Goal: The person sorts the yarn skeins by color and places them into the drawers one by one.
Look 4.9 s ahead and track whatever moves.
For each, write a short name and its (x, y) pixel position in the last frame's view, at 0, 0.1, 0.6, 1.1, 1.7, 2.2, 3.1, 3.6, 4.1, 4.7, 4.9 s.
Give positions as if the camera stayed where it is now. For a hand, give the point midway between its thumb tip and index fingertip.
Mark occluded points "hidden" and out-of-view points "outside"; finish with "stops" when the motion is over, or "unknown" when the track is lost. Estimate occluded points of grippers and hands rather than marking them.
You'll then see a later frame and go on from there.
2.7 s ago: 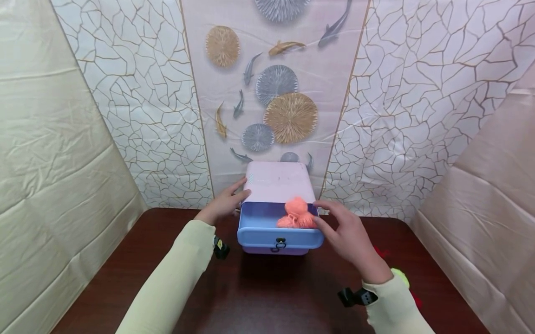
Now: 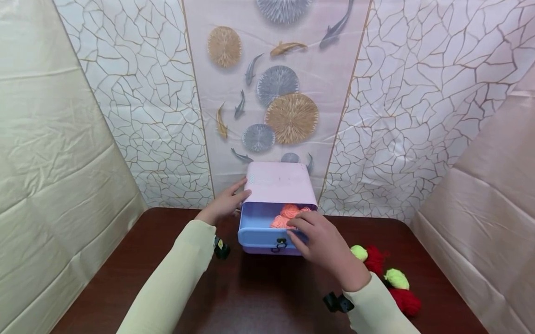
blue plastic drawer: (281, 227) (281, 227) (281, 227) (281, 227) (281, 228) (281, 227) (281, 219) (280, 214) (280, 210) stops
right hand: (292, 231) (293, 233) (292, 244) (285, 248) (281, 250) (284, 247) (281, 235) (282, 226) (282, 220) stops

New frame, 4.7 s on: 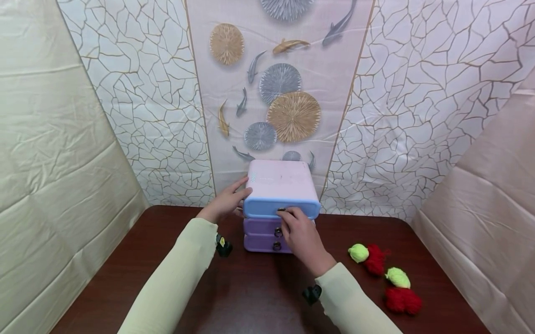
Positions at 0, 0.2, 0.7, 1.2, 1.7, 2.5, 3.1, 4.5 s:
right hand: (284, 216) (284, 218) (286, 228) (284, 235) (280, 236) (281, 235) (282, 240) (283, 254)

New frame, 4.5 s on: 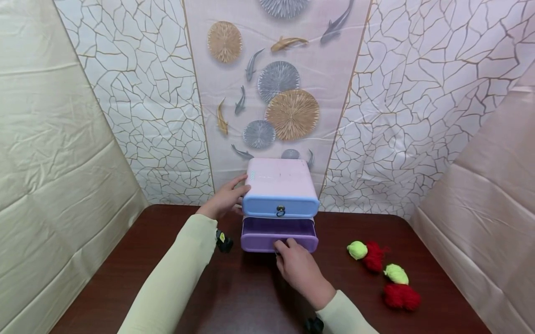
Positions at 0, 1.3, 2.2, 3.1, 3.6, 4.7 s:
right hand: (282, 252) (282, 261) (289, 266) (307, 271) (318, 270) (336, 254)

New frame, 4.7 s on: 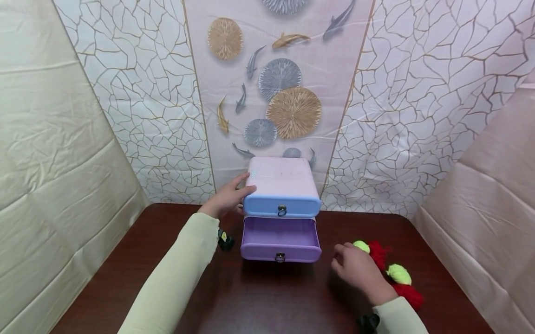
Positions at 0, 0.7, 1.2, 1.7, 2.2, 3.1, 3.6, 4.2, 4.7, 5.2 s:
neon green yarn skein: (361, 247) (356, 248) (352, 249) (353, 249) (352, 253) (347, 253) (343, 250) (338, 247) (336, 243) (332, 239)
right hand: (338, 254) (347, 249) (352, 247) (355, 248) (355, 250) (350, 251) (345, 247) (340, 244) (336, 240) (332, 237)

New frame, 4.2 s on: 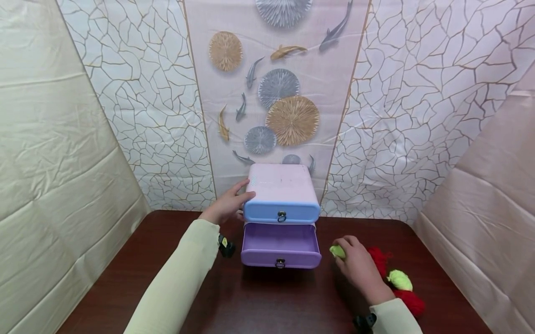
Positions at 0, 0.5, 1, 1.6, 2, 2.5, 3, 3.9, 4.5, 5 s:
neon green yarn skein: (338, 251) (335, 247) (331, 244) (328, 242) (325, 241) (319, 239) (314, 237) (301, 248) stops
right hand: (339, 249) (335, 245) (331, 242) (327, 240) (324, 239) (318, 237) (315, 237) (313, 237) (315, 237) (320, 238)

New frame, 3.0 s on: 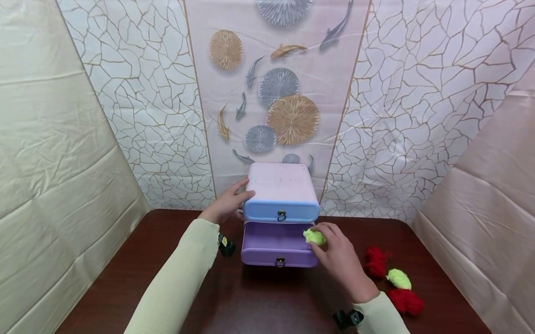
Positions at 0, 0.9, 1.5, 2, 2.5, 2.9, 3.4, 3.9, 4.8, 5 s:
neon green yarn skein: (314, 237) (301, 247) stops
right hand: (315, 236) (313, 237) (315, 236) (320, 237) (325, 238) (330, 239) (338, 242) (346, 243) (360, 245) (363, 246)

